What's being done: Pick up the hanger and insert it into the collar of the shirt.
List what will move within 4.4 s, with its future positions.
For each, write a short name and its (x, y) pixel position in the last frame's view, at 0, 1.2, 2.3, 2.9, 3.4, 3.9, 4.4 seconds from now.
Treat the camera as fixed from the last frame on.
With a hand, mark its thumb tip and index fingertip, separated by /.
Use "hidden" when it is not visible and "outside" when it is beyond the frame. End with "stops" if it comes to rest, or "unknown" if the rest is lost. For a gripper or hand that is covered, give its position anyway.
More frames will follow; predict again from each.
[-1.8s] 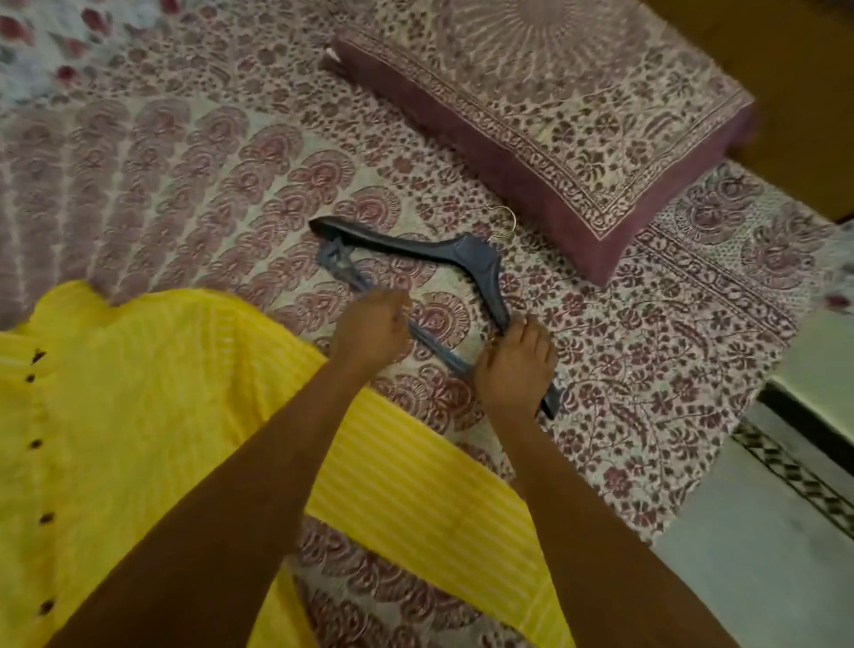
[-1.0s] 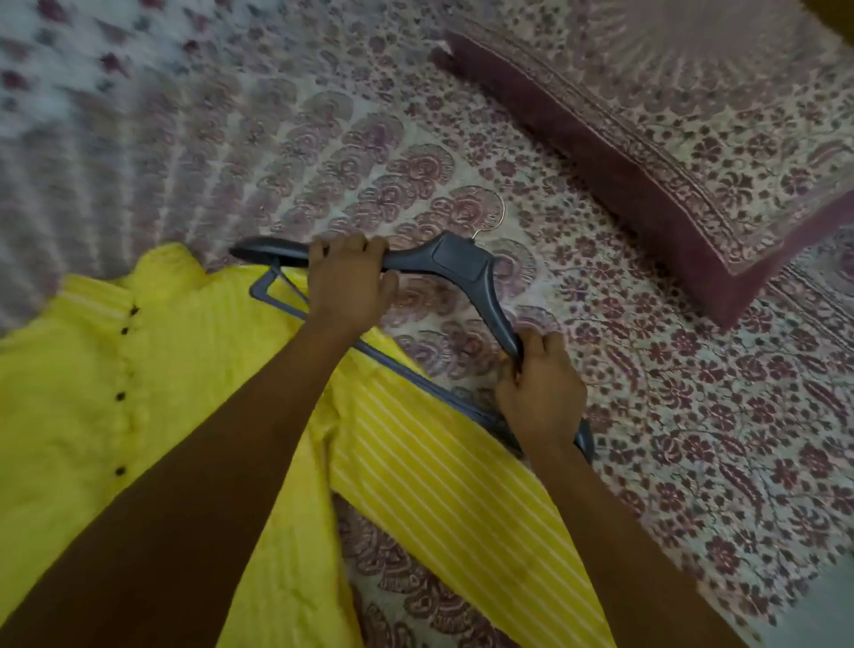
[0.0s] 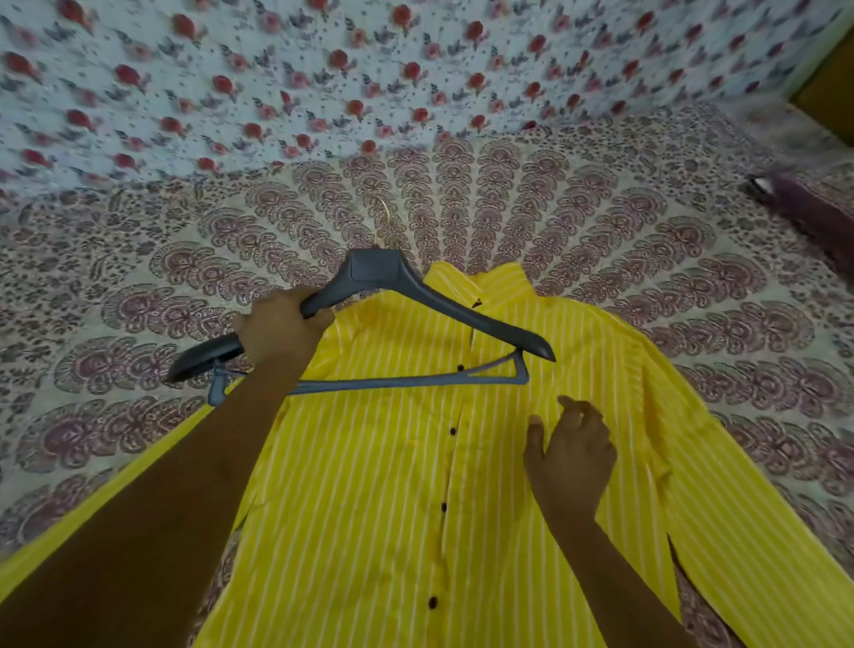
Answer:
dark plastic clothes hanger: (374, 270) (330, 261) (507, 252) (515, 251) (515, 252) (502, 264) (475, 261)
yellow striped shirt: (447, 501) (440, 488) (502, 451) (490, 472) (491, 461) (487, 443) (485, 455)
left hand: (326, 306)/(316, 296) (285, 295)/(276, 290) (471, 276)/(457, 265) (476, 370)/(448, 353) (380, 324)/(365, 328) (357, 237)/(352, 264) (492, 315)/(487, 298)
right hand: (540, 416)/(562, 405) (560, 332)/(556, 333) (515, 301)/(556, 248) (526, 274)/(546, 255) (525, 276)/(542, 253) (520, 287)/(534, 259) (496, 289)/(513, 259)

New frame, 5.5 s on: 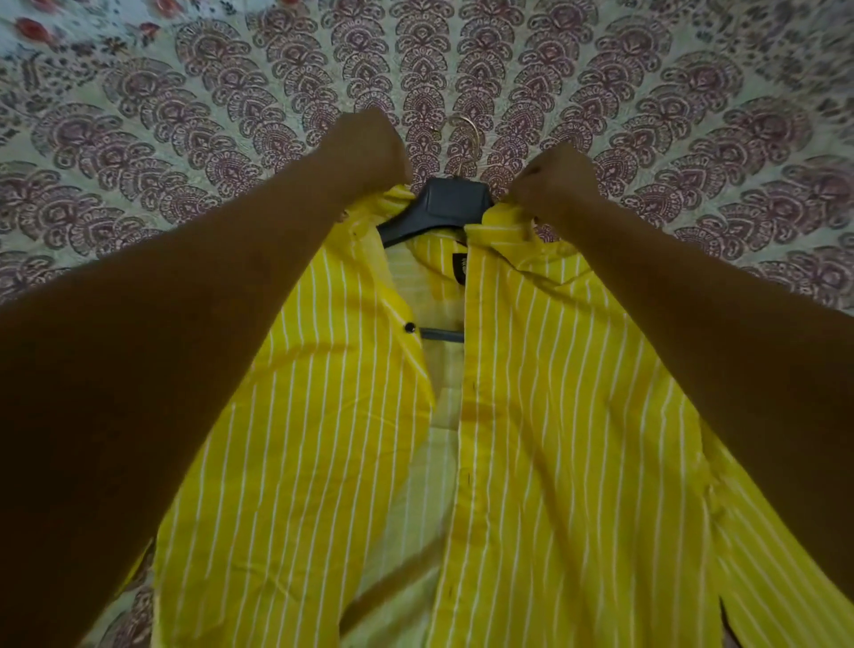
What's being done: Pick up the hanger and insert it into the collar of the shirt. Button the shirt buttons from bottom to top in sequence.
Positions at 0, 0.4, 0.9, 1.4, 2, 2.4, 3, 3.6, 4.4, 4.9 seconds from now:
yellow striped shirt: (467, 468) (463, 473) (459, 499) (450, 585) (460, 552) (455, 489) (451, 532) (441, 564) outside outside
left hand: (389, 163)/(393, 159) (378, 177)/(396, 145) (359, 357)/(367, 340) (385, 499)/(397, 481) (425, 320)/(404, 272) (423, 210)/(414, 214) (396, 602)/(399, 564) outside outside outside
right hand: (522, 185)/(526, 186) (518, 153)/(512, 158) (485, 450)/(495, 402) outside (495, 421)/(493, 405) (473, 293)/(479, 232) (467, 611)/(475, 531) outside outside outside

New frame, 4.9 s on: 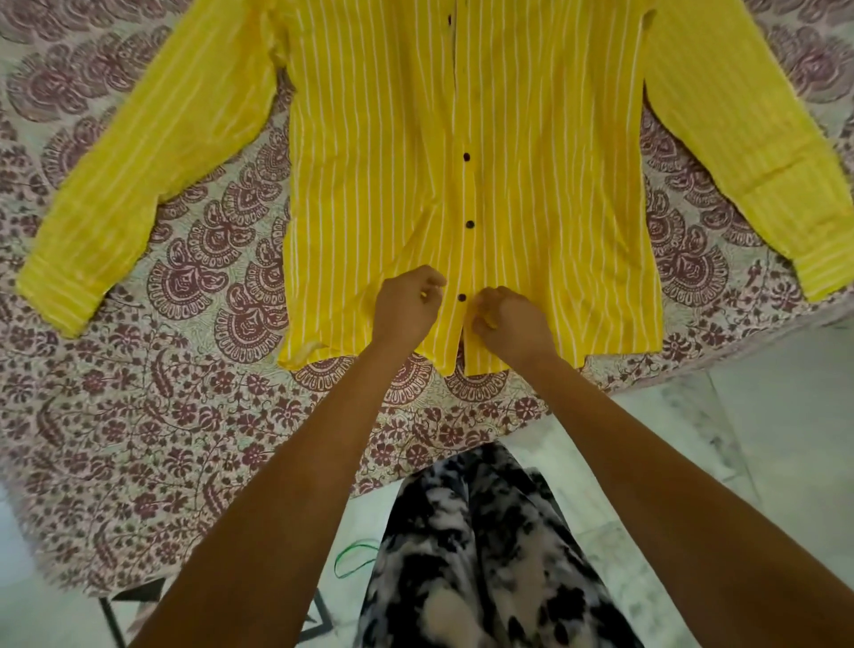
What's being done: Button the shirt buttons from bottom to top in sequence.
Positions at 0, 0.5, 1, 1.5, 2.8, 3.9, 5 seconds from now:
yellow striped shirt: (464, 94) (468, 104) (467, 112) (467, 109) (467, 128) (467, 118) (463, 115)
left hand: (434, 289)/(443, 283) (447, 297)/(442, 297) (443, 285)/(448, 278) (446, 287)/(439, 283) (463, 273)/(448, 267) (467, 265)/(466, 266) (459, 265)/(451, 263)
right hand: (476, 315)/(478, 301) (480, 309)/(485, 292) (477, 279)/(477, 274) (502, 287)/(496, 279) (486, 287)/(479, 273) (469, 269)/(470, 272) (472, 269)/(468, 271)

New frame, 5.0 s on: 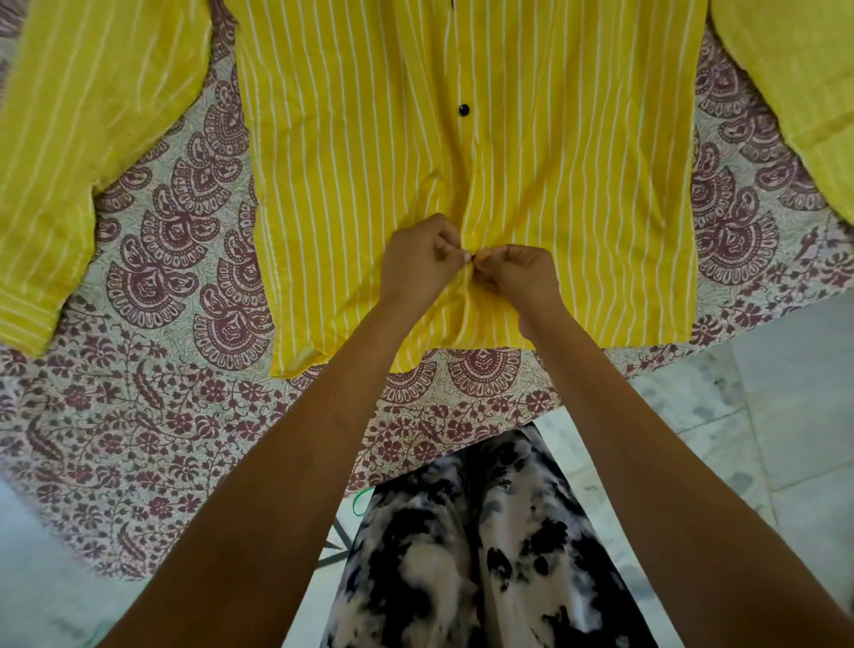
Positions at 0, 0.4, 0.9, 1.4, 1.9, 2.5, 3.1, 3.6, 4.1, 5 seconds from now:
yellow striped shirt: (464, 56) (469, 48) (485, 52) (491, 36) (489, 39) (490, 47) (493, 48) (488, 37) (487, 31) (483, 25)
left hand: (463, 252)/(454, 249) (431, 186)/(456, 174) (488, 193)/(485, 193) (491, 178)/(494, 183) (485, 175)/(491, 178) (481, 181)/(486, 178) (494, 175)/(491, 178) (472, 182)/(477, 176) (468, 132)/(475, 114) (492, 80)/(493, 86)
right hand: (479, 256)/(475, 261) (474, 184)/(503, 157) (509, 194)/(509, 181) (507, 192)/(505, 184) (500, 193)/(496, 185) (503, 192)/(498, 186) (504, 187)/(505, 191) (524, 182)/(520, 183) (527, 115)/(529, 97) (511, 90)/(512, 86)

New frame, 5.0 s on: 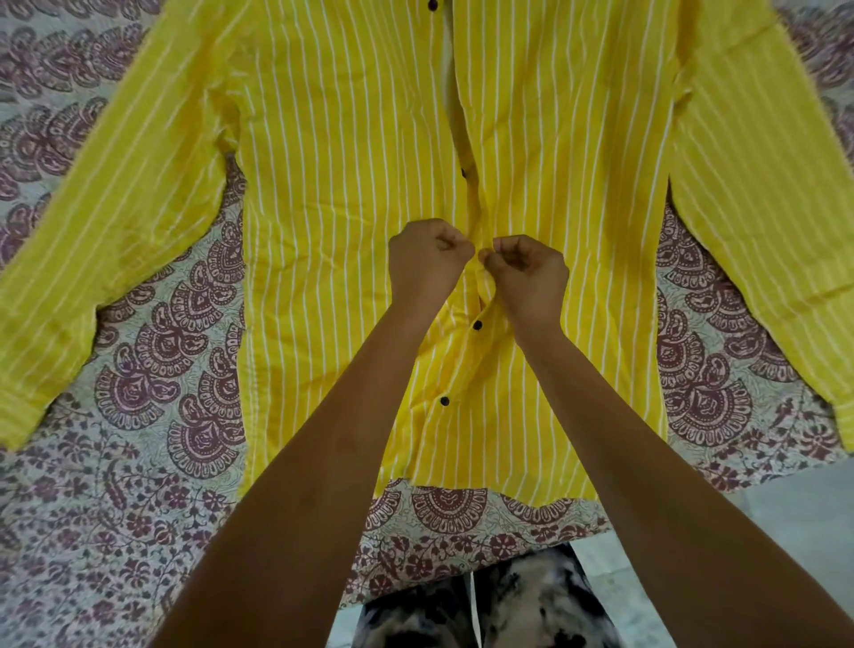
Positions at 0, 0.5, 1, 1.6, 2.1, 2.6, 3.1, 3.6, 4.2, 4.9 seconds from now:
left hand: (466, 245)/(467, 250) (455, 242)/(469, 245) (457, 240)/(461, 245) (463, 245)/(470, 252) (460, 254)/(469, 254) (467, 247)/(466, 249) (454, 244)/(454, 243) (460, 237)/(449, 210) (446, 165)/(459, 149) (469, 159)/(466, 166)
right hand: (484, 253)/(487, 248) (487, 251)/(489, 246) (476, 250)/(476, 245) (483, 255)/(472, 250) (477, 253)/(477, 253) (471, 255)/(473, 253) (472, 251)/(467, 256) (474, 249)/(472, 253) (489, 165)/(488, 159) (485, 178)/(493, 170)

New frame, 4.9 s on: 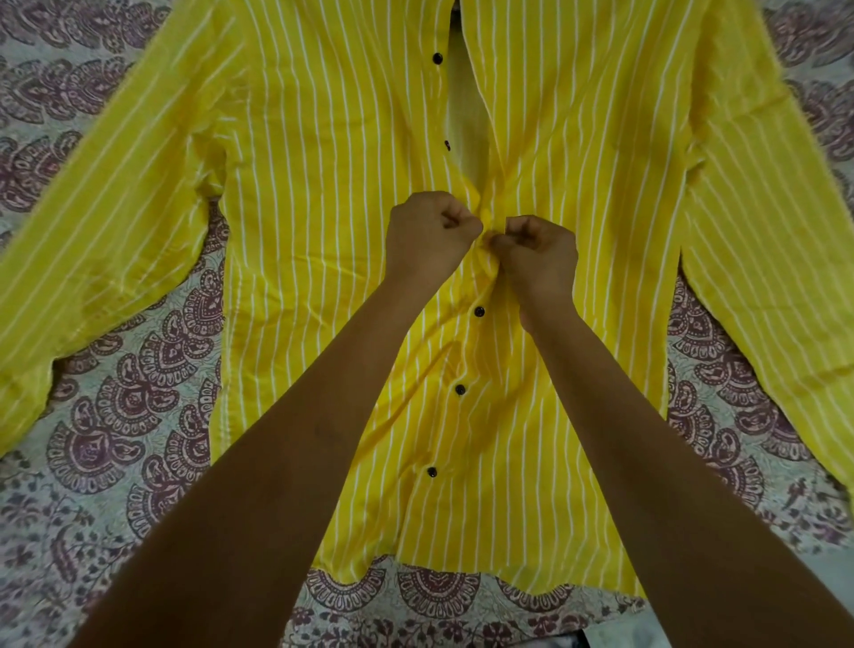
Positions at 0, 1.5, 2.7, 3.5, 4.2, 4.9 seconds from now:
yellow striped shirt: (467, 267) (464, 276) (465, 252) stops
left hand: (472, 220)/(469, 226) (482, 212)/(486, 232) (461, 149)/(461, 151) (458, 136)/(462, 138) (465, 130)/(477, 126) (462, 134)/(476, 134)
right hand: (488, 238)/(498, 234) (484, 224)/(483, 227) (482, 184)/(488, 164) (477, 142)/(478, 142) (498, 130)/(483, 142) (482, 142)/(481, 142)

